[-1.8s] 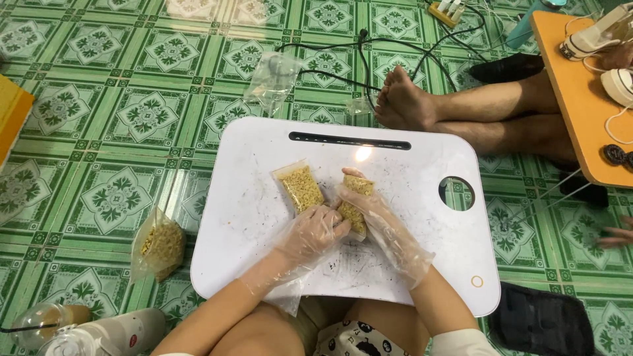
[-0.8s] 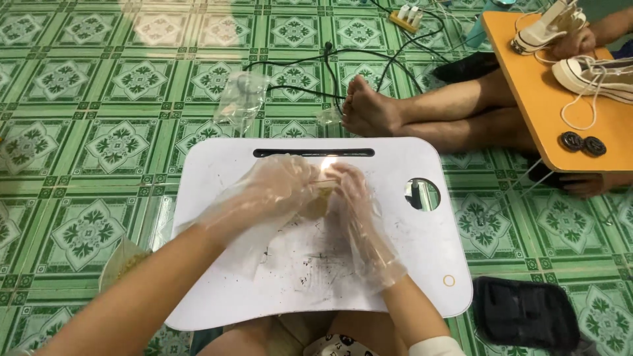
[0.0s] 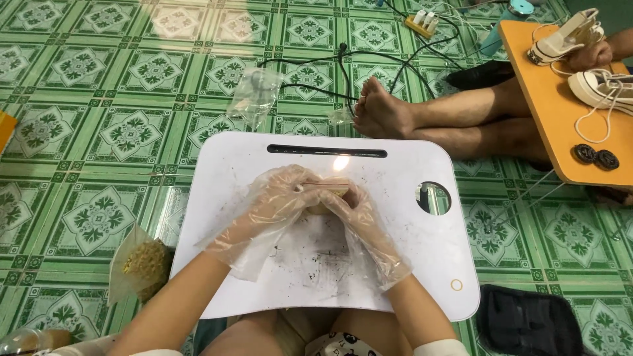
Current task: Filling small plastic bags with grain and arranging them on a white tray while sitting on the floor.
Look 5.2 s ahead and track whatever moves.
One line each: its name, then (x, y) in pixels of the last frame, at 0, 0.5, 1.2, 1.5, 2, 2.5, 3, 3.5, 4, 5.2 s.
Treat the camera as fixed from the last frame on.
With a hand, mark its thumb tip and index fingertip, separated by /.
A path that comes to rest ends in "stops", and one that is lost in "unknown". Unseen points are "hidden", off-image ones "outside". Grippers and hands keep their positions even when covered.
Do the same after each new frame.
left hand: (329, 195)/(323, 185) (328, 193)/(325, 184) (340, 212)/(334, 189) (341, 210)/(338, 189) (328, 204)/(328, 190) (326, 204)/(325, 203) (323, 199)/(317, 203) (324, 202)/(320, 204) (316, 196)/(315, 197) (337, 200)/(323, 191)
right hand: (315, 198)/(317, 185) (312, 193)/(314, 187) (326, 187)/(321, 179) (325, 185)/(319, 177) (320, 192)/(318, 183) (311, 194)/(320, 207) (314, 200)/(313, 195) (320, 205)/(321, 198) (318, 203)/(322, 197) (326, 197)/(329, 196)

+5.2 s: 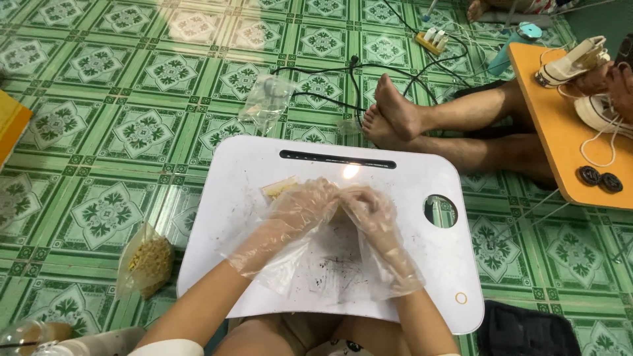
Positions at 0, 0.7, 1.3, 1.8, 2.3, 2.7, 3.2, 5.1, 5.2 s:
left hand: (349, 204)/(334, 195) (344, 202)/(338, 201) (340, 205)/(342, 210) (337, 202)/(338, 201) (336, 196)/(334, 196) (348, 195)/(336, 192) (338, 203)/(331, 198) (321, 193)/(320, 188) (323, 195)/(321, 189)

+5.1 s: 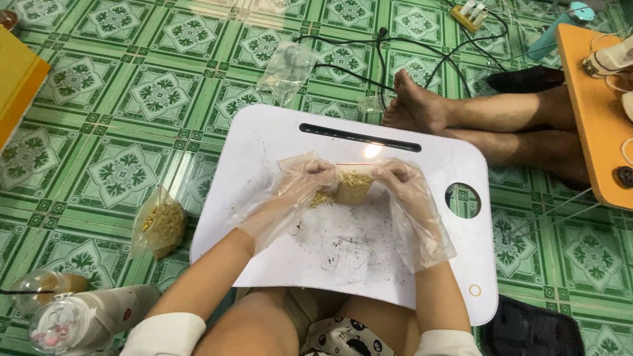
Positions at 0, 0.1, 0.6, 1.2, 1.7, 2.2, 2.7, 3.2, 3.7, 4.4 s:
left hand: (340, 173)/(339, 168) (343, 175)/(341, 169) (361, 183)/(355, 178) (361, 181)/(349, 181) (353, 179)/(346, 180) (345, 181)/(341, 181) (347, 187)/(342, 176) (353, 204)/(353, 176) (343, 193)/(347, 181) (340, 180)/(344, 179)
right hand: (370, 170)/(372, 175) (367, 170)/(371, 175) (350, 181)/(352, 177) (351, 181)/(357, 183) (361, 179)/(365, 183) (369, 172)/(367, 178) (371, 175)/(376, 182) (371, 174)/(376, 181) (366, 171)/(370, 171) (350, 175)/(354, 165)

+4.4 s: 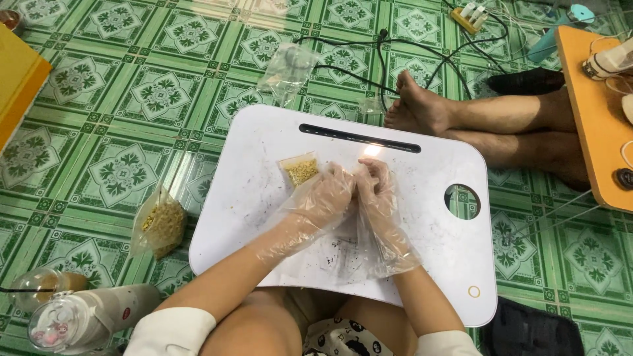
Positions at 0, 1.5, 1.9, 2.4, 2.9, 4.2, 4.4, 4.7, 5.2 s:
small clear zip bag of grain: (354, 188) (353, 184) (357, 183) (355, 182) (354, 184) (364, 163) stops
small clear zip bag of grain: (302, 172) (302, 172) (302, 172) (302, 172) (310, 182) (328, 198) (331, 197) (337, 192) (337, 190)
left hand: (342, 180)/(346, 179) (338, 195)/(340, 181) (357, 202)/(334, 184) (339, 182)/(353, 167) (295, 158)/(277, 160) (328, 187)/(325, 187) (299, 171)/(331, 167) (323, 172)/(331, 176) (334, 180)/(338, 183)
right hand: (351, 176)/(355, 165) (356, 169)/(350, 180) (376, 167)/(345, 172) (356, 172)/(352, 177) (370, 164)/(357, 172) (323, 197)/(323, 188) (335, 202)/(329, 186) (339, 196)/(342, 177) (341, 178)/(341, 179)

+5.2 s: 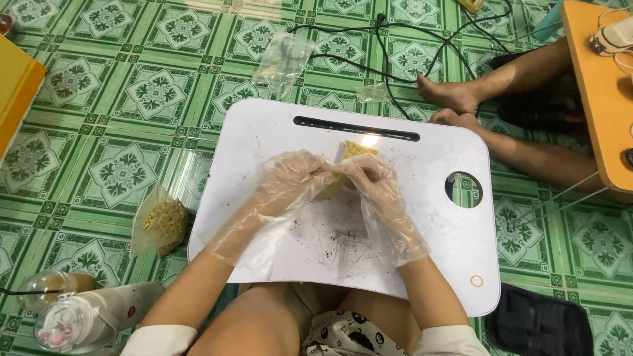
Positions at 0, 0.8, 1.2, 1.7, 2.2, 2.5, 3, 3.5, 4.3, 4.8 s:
left hand: (326, 174)/(331, 177) (326, 168)/(322, 182) (315, 180)/(318, 177) (305, 163)/(300, 173) (314, 172)/(303, 178) (331, 174)/(327, 170) (332, 177)/(325, 173) (329, 170)/(327, 169) (317, 172)/(318, 174) (302, 175)/(306, 172)
right hand: (335, 171)/(336, 172) (337, 170)/(341, 173) (342, 166)/(346, 170) (340, 167)/(344, 168) (338, 176)/(346, 176) (338, 179)/(350, 183) (334, 178)/(340, 180) (336, 180)/(334, 172) (333, 176)/(335, 174) (335, 176)/(340, 175)

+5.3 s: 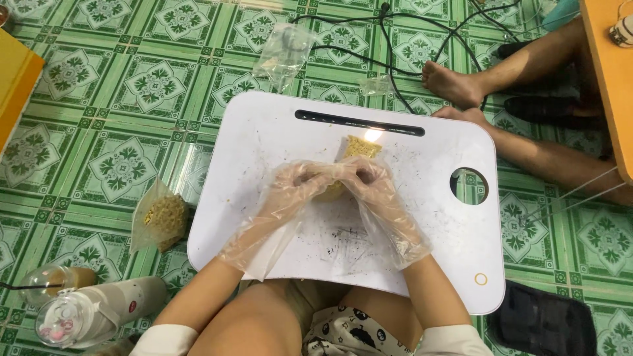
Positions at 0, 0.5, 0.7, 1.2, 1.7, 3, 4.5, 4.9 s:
left hand: (332, 178)/(328, 171) (332, 180)/(325, 178) (328, 179)/(323, 177) (329, 184)/(326, 178) (327, 185)/(322, 180) (333, 183)/(339, 177) (323, 185)/(335, 182) (325, 190)/(333, 181)
right hand: (330, 179)/(335, 174) (328, 178)/(329, 172) (333, 177)/(337, 174) (327, 184)/(332, 180) (330, 180)/(334, 182) (339, 171)/(346, 183) (398, 145)/(377, 164) (397, 145)/(377, 165)

